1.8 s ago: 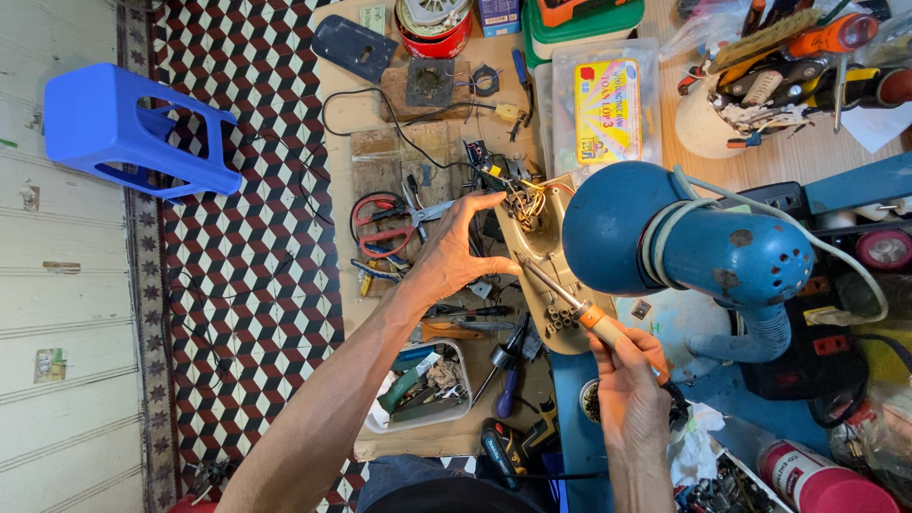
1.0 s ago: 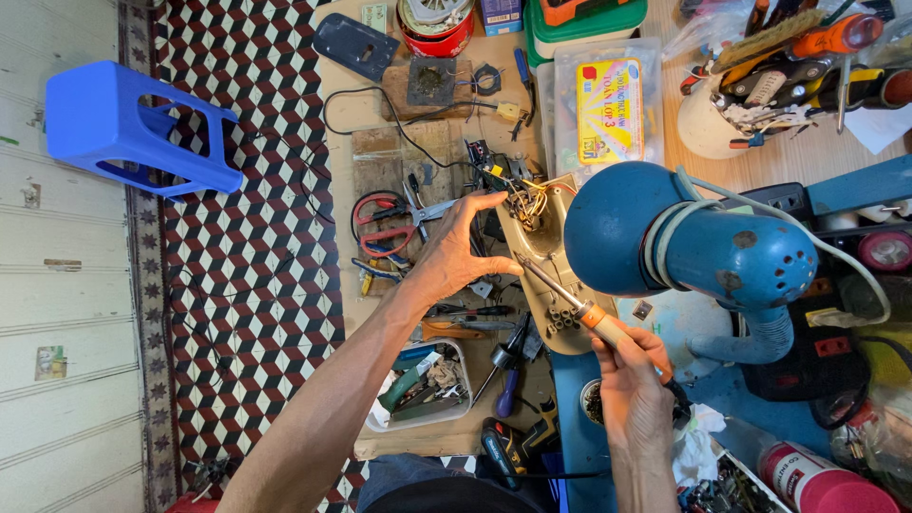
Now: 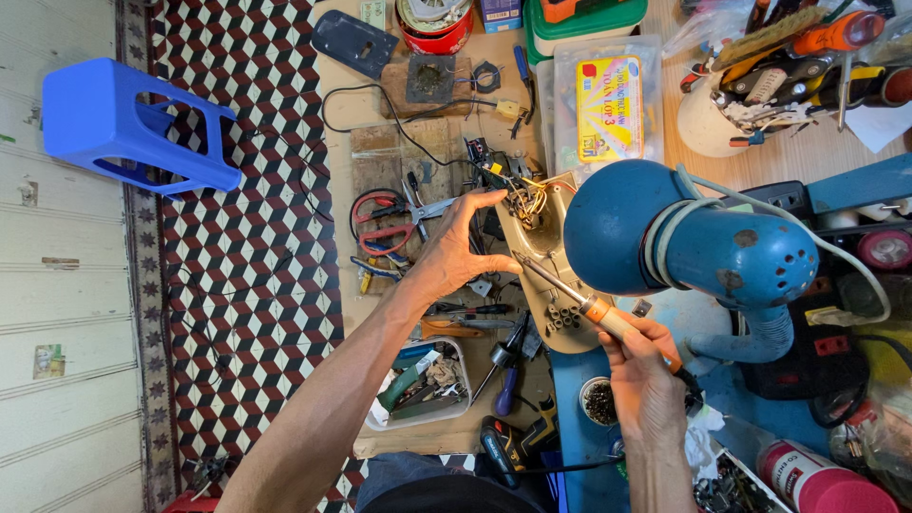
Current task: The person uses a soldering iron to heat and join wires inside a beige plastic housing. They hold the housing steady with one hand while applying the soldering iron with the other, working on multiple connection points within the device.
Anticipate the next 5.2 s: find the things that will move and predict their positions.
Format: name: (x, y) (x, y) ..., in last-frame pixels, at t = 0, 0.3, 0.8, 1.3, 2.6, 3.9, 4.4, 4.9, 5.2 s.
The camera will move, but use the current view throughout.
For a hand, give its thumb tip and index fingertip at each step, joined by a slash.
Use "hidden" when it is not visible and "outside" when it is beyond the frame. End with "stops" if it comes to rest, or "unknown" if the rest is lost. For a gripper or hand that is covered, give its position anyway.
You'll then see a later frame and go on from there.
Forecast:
right hand: (633, 334)/(632, 323) (634, 334)/(634, 322) (634, 332)/(635, 321) (634, 334)/(634, 322) (634, 334)/(632, 326) (658, 324)/(653, 333) stops

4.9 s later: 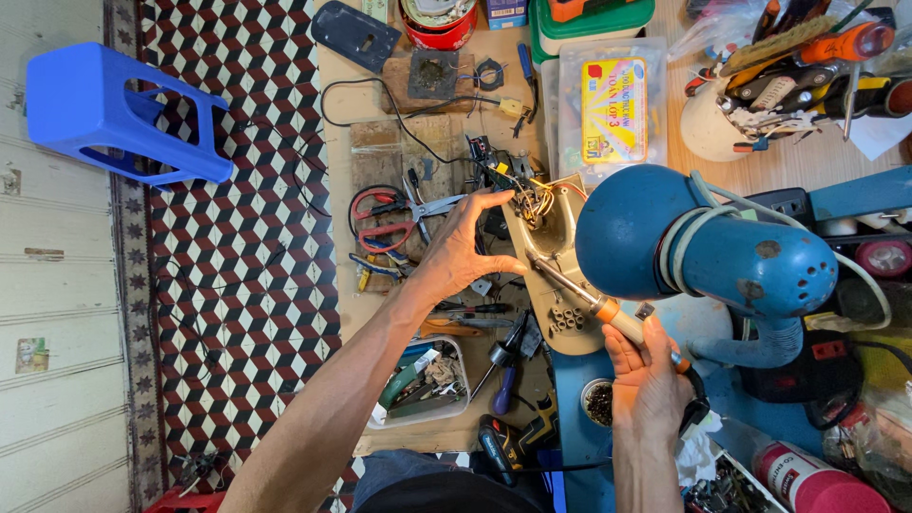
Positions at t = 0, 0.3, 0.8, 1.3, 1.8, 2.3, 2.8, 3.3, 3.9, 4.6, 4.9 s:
orange-handled soldering iron: (611, 312) (613, 311) (615, 310) (622, 308) (631, 321) (622, 324) (620, 322) (642, 336) (625, 356) (619, 351) (619, 351)
right hand: (654, 321)/(644, 324) (658, 321)/(650, 328) (661, 318)/(652, 321) (668, 318)/(661, 322) (680, 337)/(683, 356) (671, 340)/(675, 358) (665, 339)/(666, 350) (692, 356)/(691, 365) (669, 380)/(673, 378) (659, 376)/(665, 374) (658, 372)/(666, 371)

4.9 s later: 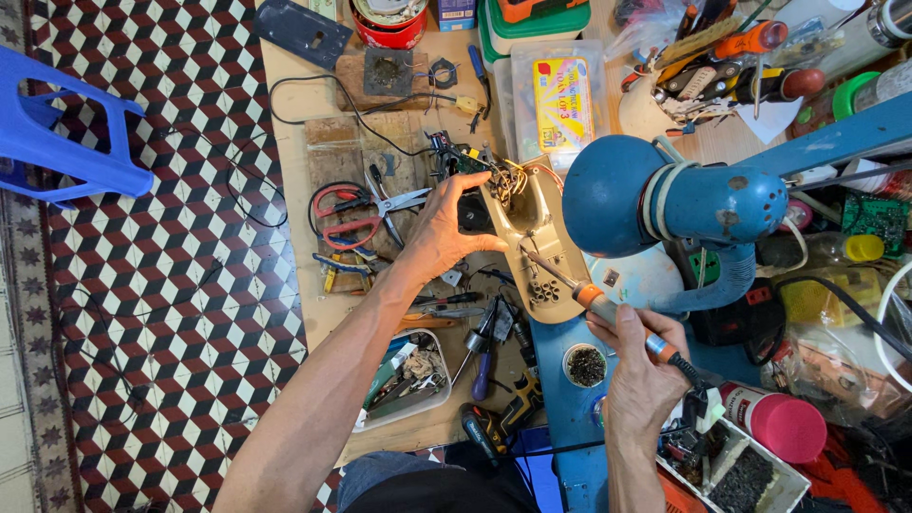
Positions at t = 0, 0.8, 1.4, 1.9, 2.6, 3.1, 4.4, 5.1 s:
orange-handled soldering iron: (593, 299) (590, 284) (581, 279) (570, 288) (570, 288) (568, 286) (580, 285) (577, 279)
right hand: (628, 310)/(633, 312) (630, 297)/(631, 300) (618, 291)/(616, 292) (598, 309)/(603, 304) (598, 310)/(602, 303) (592, 308)/(600, 302) (612, 305)/(614, 302) (608, 299)/(611, 295)

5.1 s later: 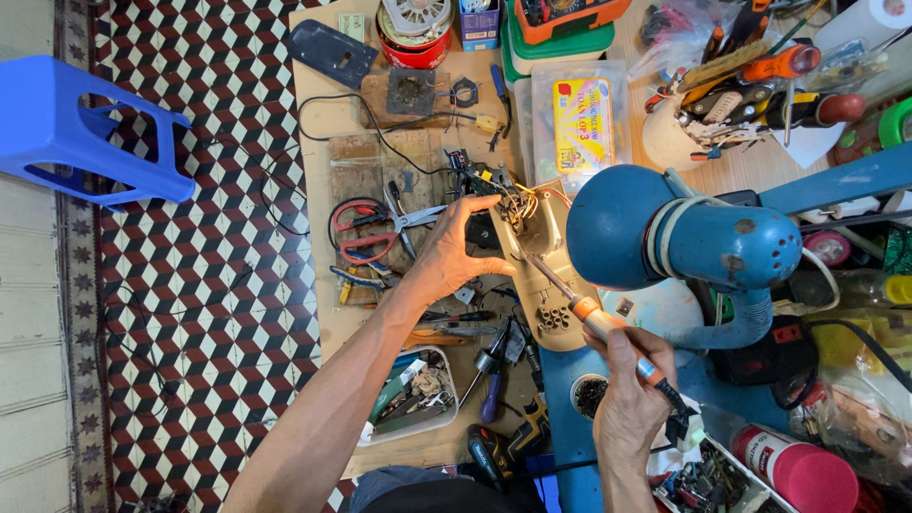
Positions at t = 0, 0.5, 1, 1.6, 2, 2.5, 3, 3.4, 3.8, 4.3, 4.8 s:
orange-handled soldering iron: (587, 311) (586, 317) (596, 321) (588, 316) (591, 317) (591, 322) (586, 311) (577, 319) (579, 326) (573, 331) (586, 318)
right hand: (619, 335)/(624, 329) (623, 338)/(624, 338) (636, 344)/(638, 344) (624, 336)/(627, 335) (631, 341)/(634, 340) (631, 345)/(633, 345) (624, 332)/(626, 332) (607, 346)/(611, 342) (604, 353)/(613, 350) (596, 362)/(602, 357) (628, 336)/(632, 348)

